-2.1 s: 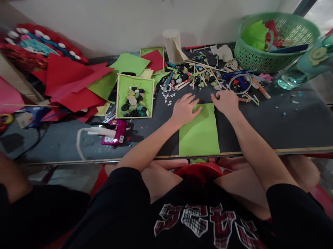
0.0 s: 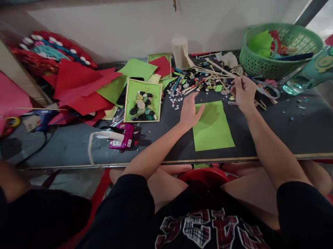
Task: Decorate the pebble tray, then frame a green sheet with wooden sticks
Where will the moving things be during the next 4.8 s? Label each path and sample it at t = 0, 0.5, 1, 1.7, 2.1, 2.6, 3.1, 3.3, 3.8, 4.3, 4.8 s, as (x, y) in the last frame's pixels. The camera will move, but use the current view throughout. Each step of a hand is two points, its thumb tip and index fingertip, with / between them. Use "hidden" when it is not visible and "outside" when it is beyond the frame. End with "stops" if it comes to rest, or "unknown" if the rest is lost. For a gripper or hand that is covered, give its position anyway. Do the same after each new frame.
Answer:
thin wooden stick: hidden (204, 100) (206, 97) (204, 103) (204, 103) (199, 102) (198, 100) (199, 101) (196, 98) (195, 98) (200, 109)
blue hot glue gun: (245, 85) (245, 85) (245, 85) (245, 85) (245, 85) (245, 85) (245, 85) (245, 85) (242, 84) (239, 83) (236, 82)
left hand: (203, 104)/(199, 94) (198, 101)/(196, 96) (197, 100)/(196, 100) (200, 104)/(200, 104) (200, 105)/(201, 103) (199, 104)/(197, 104) (198, 102)/(197, 102) (199, 103)/(200, 99) (194, 101)/(196, 96) (194, 103)/(196, 97) (202, 109)/(203, 108)

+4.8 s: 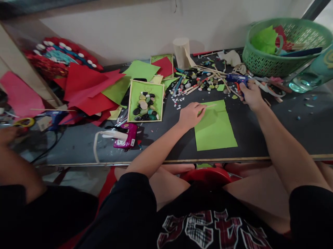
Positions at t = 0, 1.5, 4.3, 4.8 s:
thin wooden stick: (202, 109) (210, 115) stops
blue hot glue gun: (239, 80) (268, 74) (234, 81) (227, 84)
crumpled tissue: (233, 57) (233, 57) (202, 99) (212, 77)
left hand: (204, 108)/(205, 107) (209, 117)/(210, 115) (198, 106)/(199, 105) (206, 85)/(210, 85)
right hand: (240, 85)/(240, 89) (276, 71)/(257, 77) (236, 87)/(234, 92) (231, 87)/(227, 97)

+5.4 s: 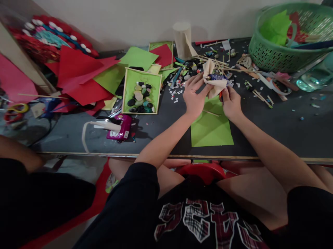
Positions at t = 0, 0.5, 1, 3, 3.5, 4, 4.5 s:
crumpled tissue: (213, 78) (213, 80) (214, 80) (213, 78) (212, 80) (209, 87) (206, 77)
left hand: (212, 86)/(207, 76) (210, 85)/(209, 79) (208, 85)/(207, 79) (215, 85)/(211, 82) (214, 85)/(211, 86) (210, 85)/(201, 90) (204, 84)/(202, 80)

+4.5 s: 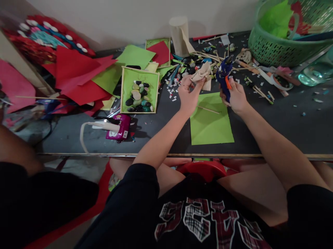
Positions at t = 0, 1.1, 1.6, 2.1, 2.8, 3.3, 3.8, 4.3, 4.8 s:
blue hot glue gun: (225, 75) (219, 88) (220, 83) (219, 84) (224, 73) (222, 74) (224, 73) (224, 73) (220, 75)
crumpled tissue: (203, 73) (206, 85) (199, 76) (204, 79) (207, 77) (204, 80) (203, 79) (205, 80) (204, 83)
left hand: (202, 81)/(200, 77) (210, 92)/(205, 83) (200, 80)/(198, 73) (205, 84)/(203, 73) (211, 86)/(209, 76) (209, 85)/(205, 75) (208, 80)/(203, 81) (208, 82)/(204, 77) (207, 79)/(202, 83)
right hand: (229, 75)/(217, 88) (220, 87)/(215, 99) (222, 82)/(216, 96) (220, 85)/(215, 97) (222, 83)/(220, 83) (219, 85)/(220, 82) (221, 84)/(221, 79) (220, 85)/(222, 79) (218, 86)/(221, 81)

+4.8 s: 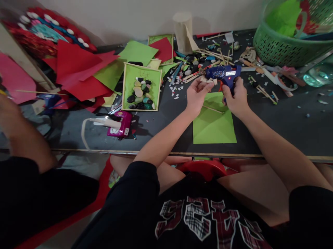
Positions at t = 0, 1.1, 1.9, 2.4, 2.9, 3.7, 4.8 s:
blue hot glue gun: (224, 74) (221, 77) (225, 81) (221, 88) (228, 81) (238, 71) (229, 78)
crumpled tissue: (207, 82) (202, 76) (210, 74) (208, 82) (220, 94) (221, 70) (212, 76)
left hand: (211, 77)/(205, 82) (204, 72)/(206, 76) (217, 81)/(212, 74) (215, 84)/(209, 86) (226, 101)/(219, 99) (218, 77)/(227, 65) (224, 81)/(214, 75)
right hand: (222, 85)/(224, 80) (223, 84)/(219, 88) (229, 84)/(225, 93) (223, 89)/(219, 96) unknown

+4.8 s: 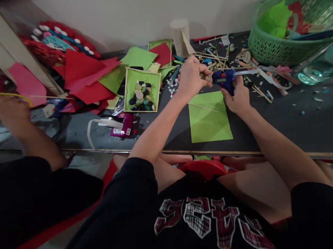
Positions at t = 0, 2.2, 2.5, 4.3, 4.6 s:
crumpled tissue: (208, 77) (211, 74) (210, 74) (212, 68) (214, 67)
left hand: (218, 81)/(209, 77) (209, 78)/(216, 68) (211, 79)/(216, 75) (211, 71)/(215, 71) (215, 64)/(216, 68)

